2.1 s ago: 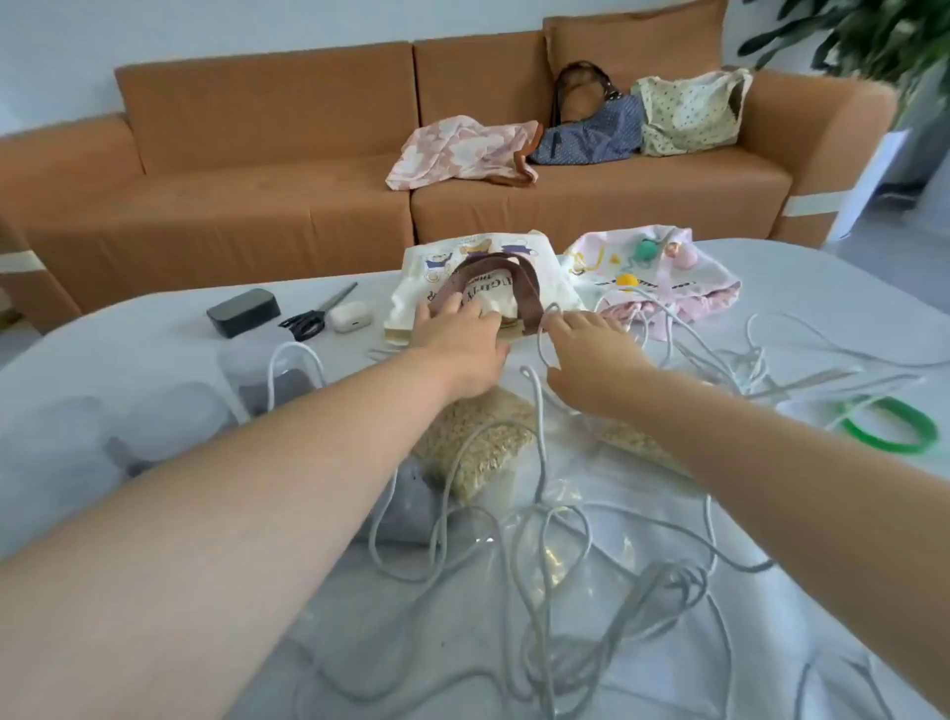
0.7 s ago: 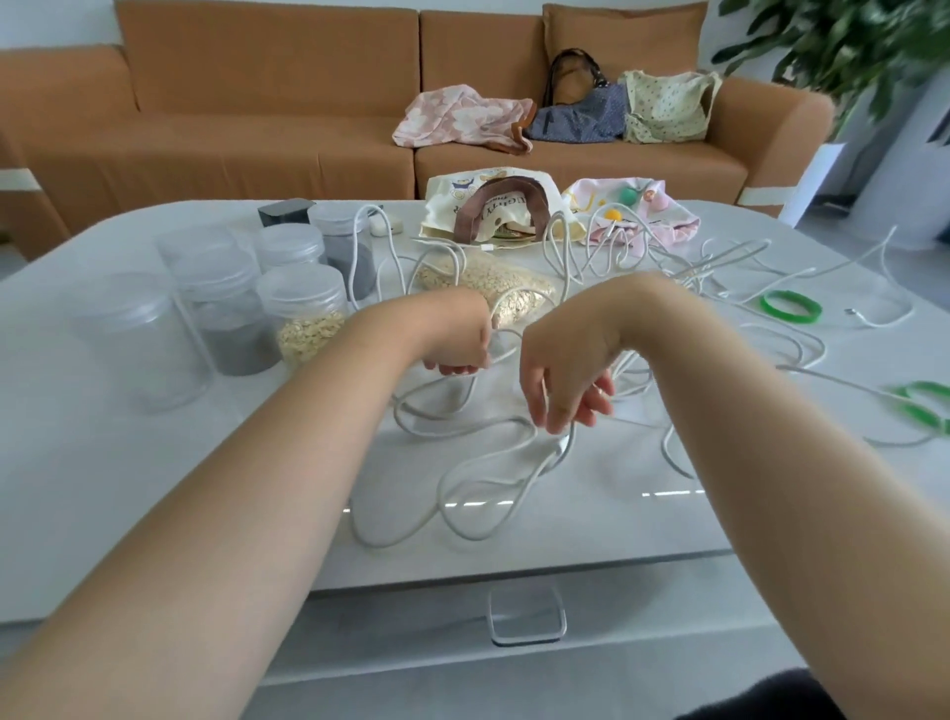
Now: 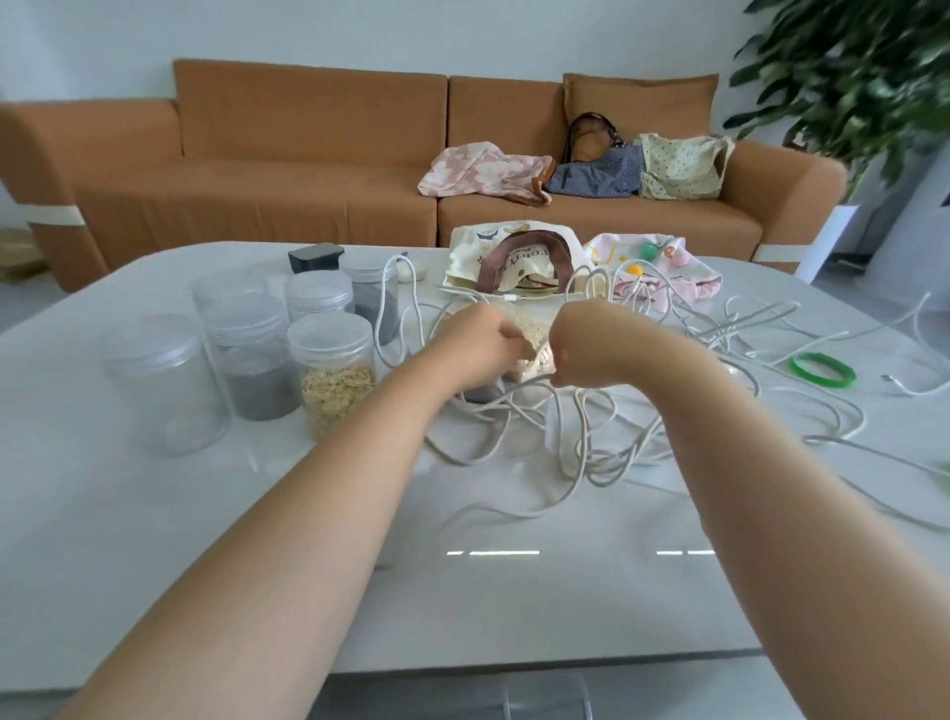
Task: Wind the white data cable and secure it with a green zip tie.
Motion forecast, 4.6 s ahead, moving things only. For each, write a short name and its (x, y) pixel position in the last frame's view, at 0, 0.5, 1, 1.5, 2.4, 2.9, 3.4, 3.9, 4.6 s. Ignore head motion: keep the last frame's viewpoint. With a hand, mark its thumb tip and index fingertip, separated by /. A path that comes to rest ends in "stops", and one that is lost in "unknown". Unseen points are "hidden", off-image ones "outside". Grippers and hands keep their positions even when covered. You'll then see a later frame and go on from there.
white data cable: (557, 423) (544, 386) (519, 347) (514, 338) (507, 319) (519, 355) (523, 333) (531, 343) (536, 347)
left hand: (526, 341)/(523, 361) (520, 336)/(522, 329) (485, 252)/(482, 270) (457, 229)/(472, 261) (478, 212)/(494, 251) (440, 191)/(461, 256) (430, 190)/(449, 244) (499, 249)/(508, 297) (557, 357)/(553, 358)
right hand: (551, 370)/(564, 363) (608, 302)/(602, 306) (535, 326)/(533, 339) (532, 296)/(524, 320) (521, 309)/(533, 333) (521, 366)/(541, 349) (541, 329)/(567, 334) (572, 298)/(567, 309) (561, 269)/(565, 280)

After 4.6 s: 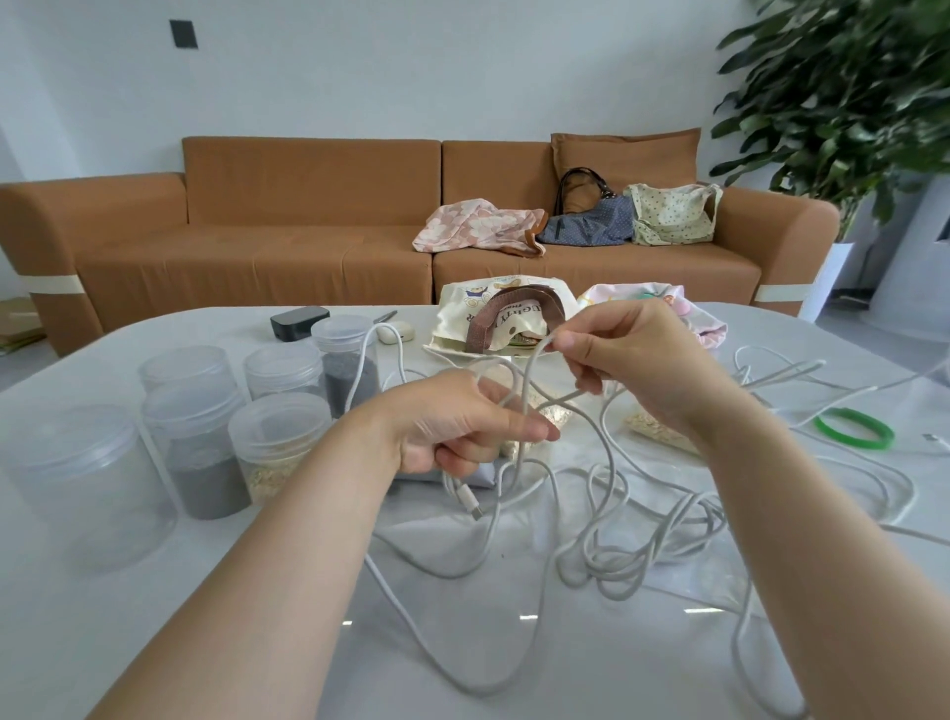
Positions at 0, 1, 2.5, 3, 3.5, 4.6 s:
white data cable: (527, 423) (517, 413) (473, 380) (483, 365) (478, 364) (471, 393)
left hand: (547, 445)/(544, 443) (553, 439)/(497, 440) (447, 312)/(442, 352) (496, 351)/(491, 393) (514, 350)/(527, 369) (439, 312)/(460, 374)
right hand: (547, 340)/(552, 354) (540, 379)/(550, 395) (584, 306)/(597, 344) (568, 320)/(576, 357) (538, 364)/(547, 383) (526, 427)/(526, 444)

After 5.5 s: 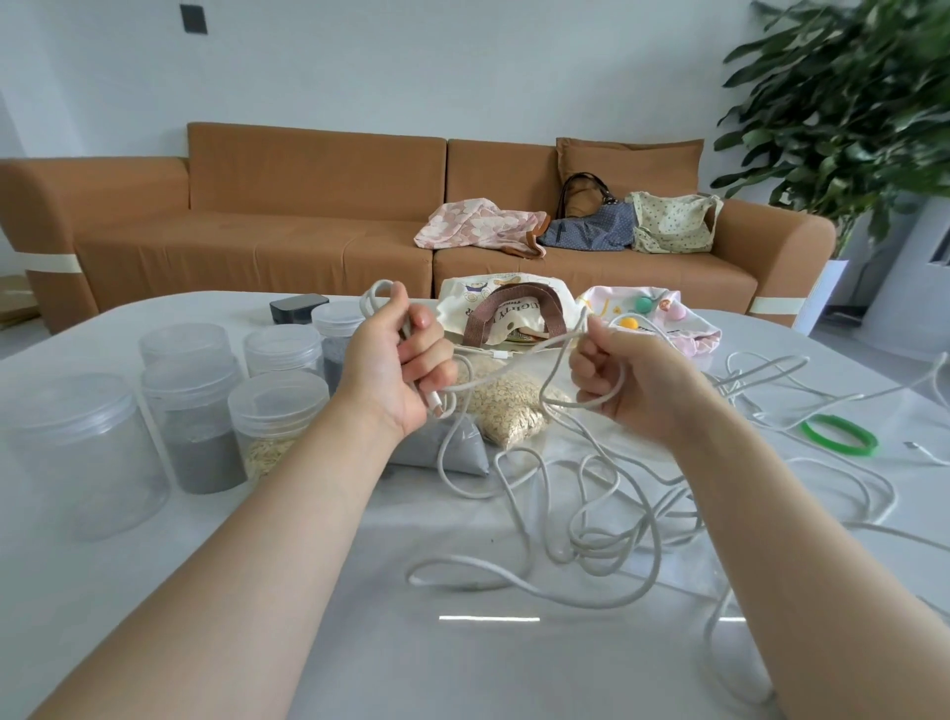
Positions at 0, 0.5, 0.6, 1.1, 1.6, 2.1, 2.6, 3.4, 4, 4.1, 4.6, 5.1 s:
white data cable: (445, 386) (463, 376) (466, 375) (495, 380) (523, 406) (528, 415) (515, 388) (467, 367) (462, 349) (462, 347) (460, 347) (496, 378)
left hand: (405, 283)/(421, 322) (493, 330)/(506, 354) (501, 338)/(522, 359) (550, 419)/(530, 424) (560, 444)/(521, 444) (565, 470)/(522, 448) (564, 397)/(528, 438) (491, 336)/(500, 375) (519, 350)/(528, 344) (522, 350)/(516, 352) (505, 339)/(490, 385) (536, 420)/(499, 411)
right hand: (576, 321)/(590, 354) (571, 320)/(556, 338) (560, 330)/(546, 350) (559, 347)/(548, 374) (542, 362)/(542, 388) (572, 392)/(559, 406) (546, 346)/(563, 372) (542, 363)/(542, 381) (526, 382)/(542, 403) (518, 384)/(544, 409) (523, 432)/(530, 449) (523, 344)/(516, 345)

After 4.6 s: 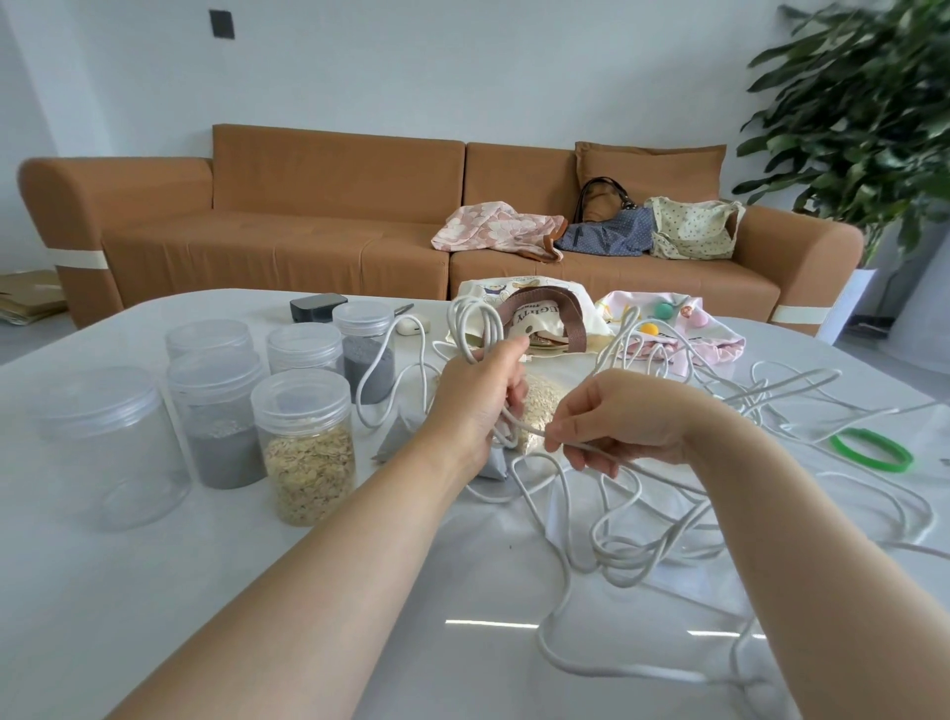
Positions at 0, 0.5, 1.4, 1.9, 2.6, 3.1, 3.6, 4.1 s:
white data cable: (482, 349) (519, 381) (495, 356) (461, 368) (529, 414) (523, 436) (529, 419) (506, 407)
left hand: (528, 342)/(513, 388) (558, 425)/(522, 415) (553, 346)/(509, 385) (506, 332)/(508, 382) (586, 457)/(553, 466) (583, 442)/(541, 463) (590, 448)/(531, 464) (575, 411)/(538, 462)
right hand: (544, 437)/(552, 454) (546, 347)/(540, 348) (562, 341)/(547, 368) (575, 450)/(575, 457) (544, 389)/(566, 381) (535, 384)/(569, 410) (592, 396)/(553, 401) (556, 358)/(578, 384)

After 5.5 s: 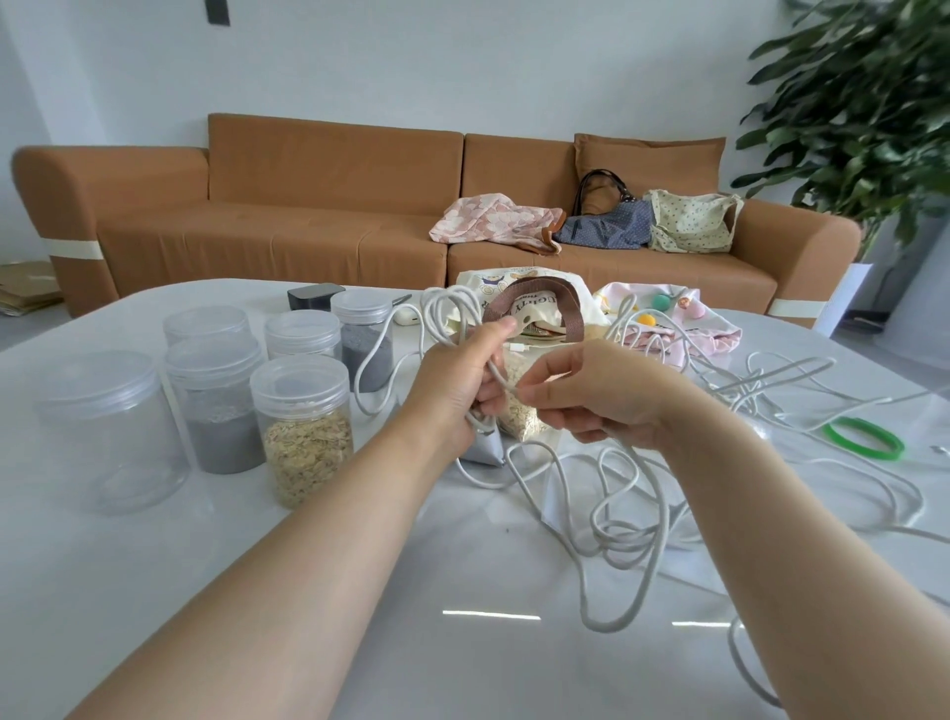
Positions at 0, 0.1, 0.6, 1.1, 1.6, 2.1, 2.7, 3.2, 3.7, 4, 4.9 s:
white data cable: (460, 344) (455, 338) (438, 341) (469, 358) (526, 396) (540, 427) (536, 408) (499, 379) (464, 346) (458, 344) (467, 360)
left hand: (513, 323)/(488, 363) (499, 315)/(477, 360) (454, 284)/(481, 323) (518, 356)/(524, 375) (579, 433)/(556, 452) (601, 428)/(544, 456) (596, 424)/(581, 468) (535, 327)/(529, 379) (505, 323)/(514, 339) (511, 323)/(512, 340) (475, 304)/(489, 351)
right hand: (513, 400)/(528, 403) (518, 411)/(527, 416) (548, 404)/(576, 416) (569, 297)/(595, 347) (554, 311)/(550, 340) (548, 308)/(565, 324) (562, 304)/(623, 340) (581, 329)/(580, 356) (539, 360)/(564, 382) (519, 384)/(557, 401) (523, 420)/(544, 429)

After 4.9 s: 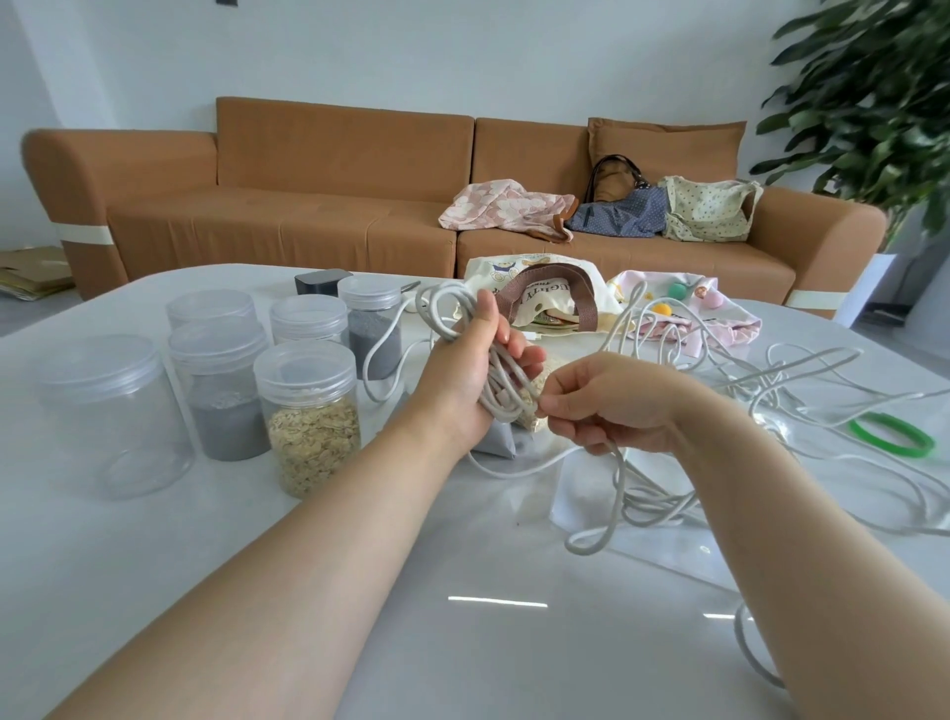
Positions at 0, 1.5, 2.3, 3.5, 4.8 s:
white data cable: (478, 349) (457, 314) (514, 404) (517, 397) (519, 416)
left hand: (486, 290)/(501, 339) (485, 289)/(496, 342) (594, 402)/(557, 427) (565, 433)/(516, 418) (559, 462)/(522, 443)
right hand: (535, 411)/(557, 421) (585, 289)/(567, 306) (539, 318)/(543, 317) (549, 339)/(541, 340) (545, 368)/(560, 382)

